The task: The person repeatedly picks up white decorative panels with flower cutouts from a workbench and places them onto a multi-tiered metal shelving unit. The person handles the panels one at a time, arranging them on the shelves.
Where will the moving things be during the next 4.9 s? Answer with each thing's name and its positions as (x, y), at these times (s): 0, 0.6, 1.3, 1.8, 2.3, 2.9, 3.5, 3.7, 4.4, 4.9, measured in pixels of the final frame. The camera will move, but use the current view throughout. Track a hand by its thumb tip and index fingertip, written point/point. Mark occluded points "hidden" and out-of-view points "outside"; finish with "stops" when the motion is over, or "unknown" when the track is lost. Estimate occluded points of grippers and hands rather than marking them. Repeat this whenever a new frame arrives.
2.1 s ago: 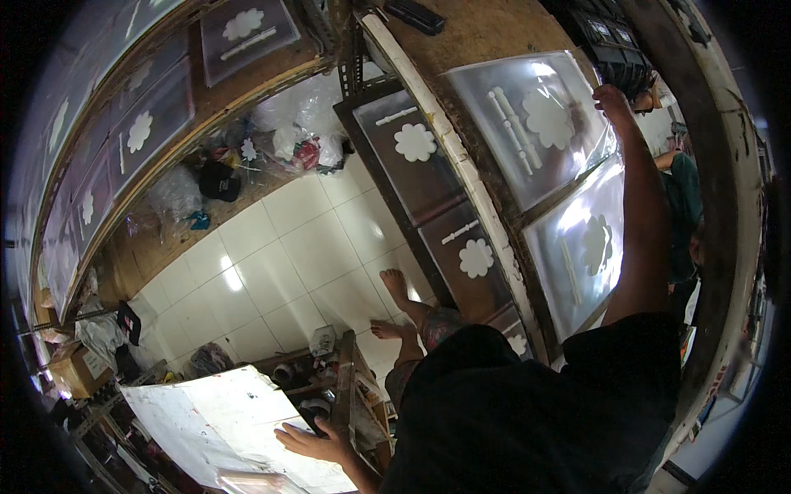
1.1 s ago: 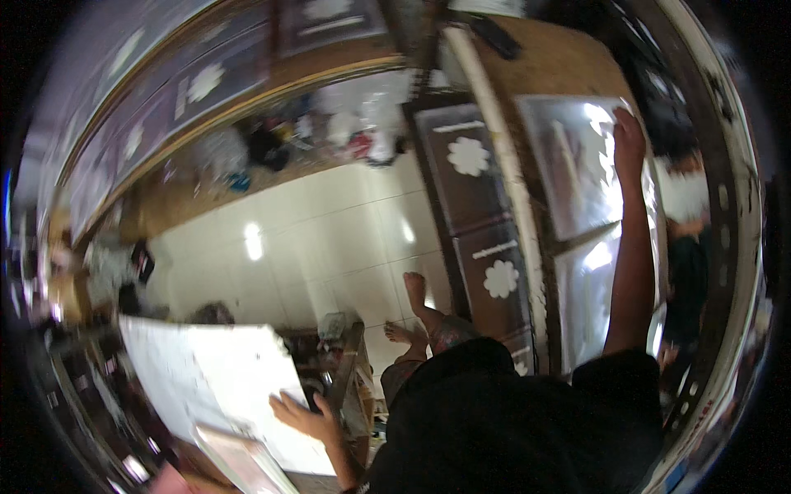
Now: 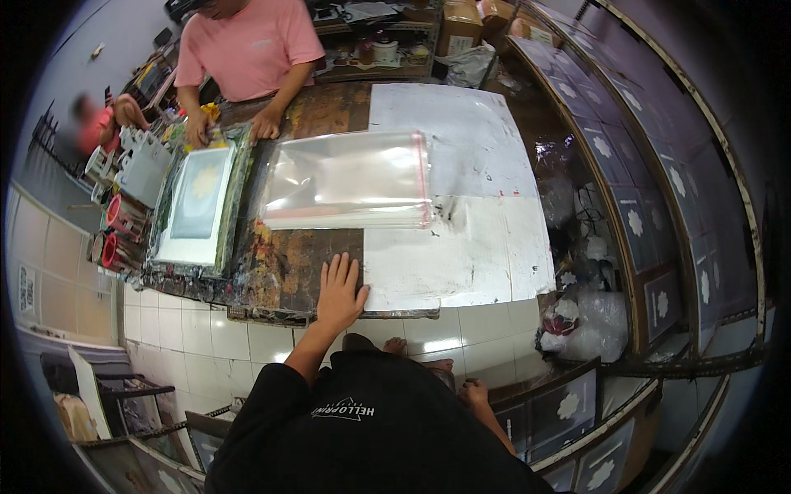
clear plastic sheet with white flower print: hidden hidden (261, 182) (342, 212) (473, 296) (544, 361) (569, 416) (547, 421) (535, 429) (541, 420)
right hand: (465, 382)/(464, 378) (458, 379)/(458, 377) (462, 381)/(461, 378) (481, 368)/(479, 365) (522, 336)/(521, 323) (567, 401)/(579, 387) (553, 457)/(558, 459) (532, 471)/(532, 475) (519, 490)/(519, 493) (523, 477)/(523, 481)

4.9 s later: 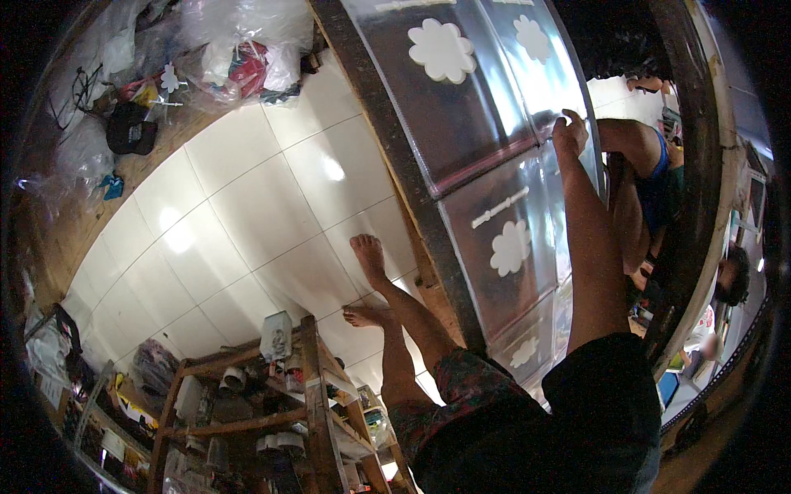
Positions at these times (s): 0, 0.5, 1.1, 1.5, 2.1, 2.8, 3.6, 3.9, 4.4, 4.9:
clear plastic sheet with white flower print: hidden hidden hidden hidden hidden outside outside outside (386, 391) (358, 65)
left hand: outside outside outside outside outside outside outside (528, 483)/(533, 487) outside outside
right hand: (563, 113)/(569, 114) (496, 138)/(500, 117) (400, 357)/(402, 355) (426, 333)/(421, 326) (408, 374)/(397, 360) (408, 380)/(400, 368) outside (550, 436)/(532, 440) (489, 279)/(447, 230) (473, 100)/(496, 66)

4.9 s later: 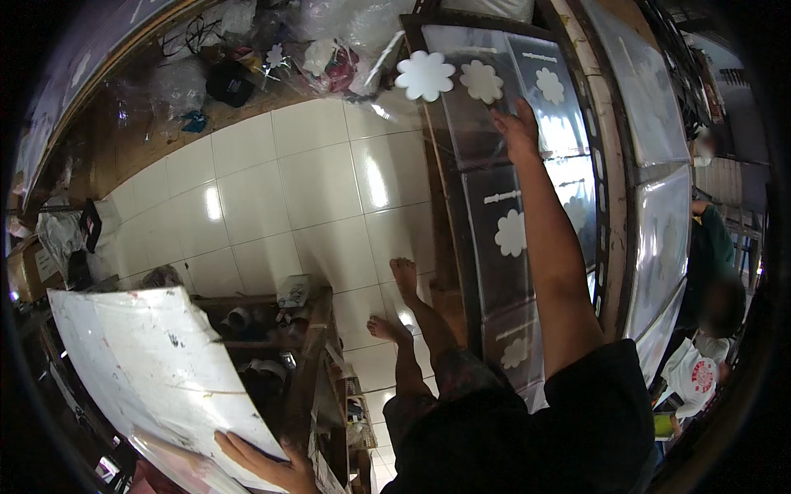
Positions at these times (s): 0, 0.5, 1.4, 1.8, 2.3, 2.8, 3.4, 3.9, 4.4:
clear plastic sheet with white flower print: (428, 79) (482, 95) stops
left hand: (281, 437)/(225, 433) (281, 437)/(222, 433) (281, 439)/(224, 436) (280, 438)/(224, 435) (290, 427)/(242, 427) (338, 489)/(308, 493) (333, 493)/(307, 493) (263, 493)/outside outside
right hand: (495, 116)/(515, 100) (511, 143)/(528, 145) (505, 148)/(529, 141) (487, 162)/(489, 146) (424, 278)/(418, 264) (421, 366)/(417, 358) (434, 352)/(430, 346) (447, 345)/(444, 339) (416, 477)/(391, 454)

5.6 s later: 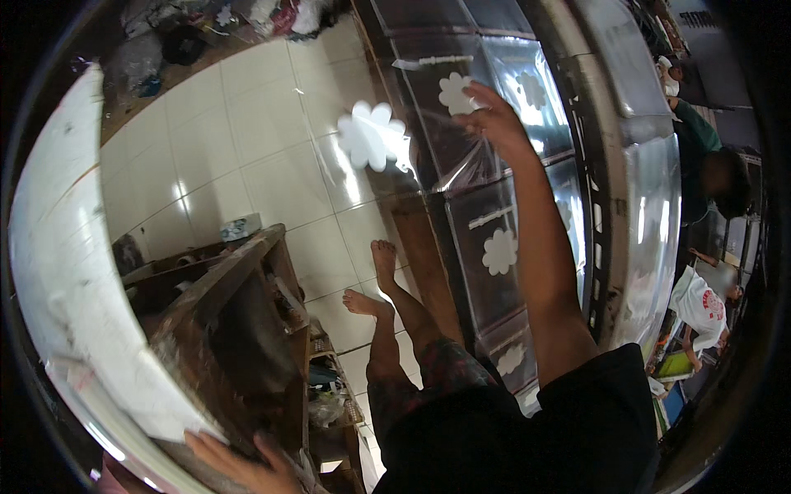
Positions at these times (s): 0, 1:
clear plastic sheet with white flower print: (378, 136) (473, 120)
left hand: (252, 433)/(199, 429) (250, 449)/(189, 459)
right hand: (468, 120)/(469, 87) (569, 151)/(572, 149)

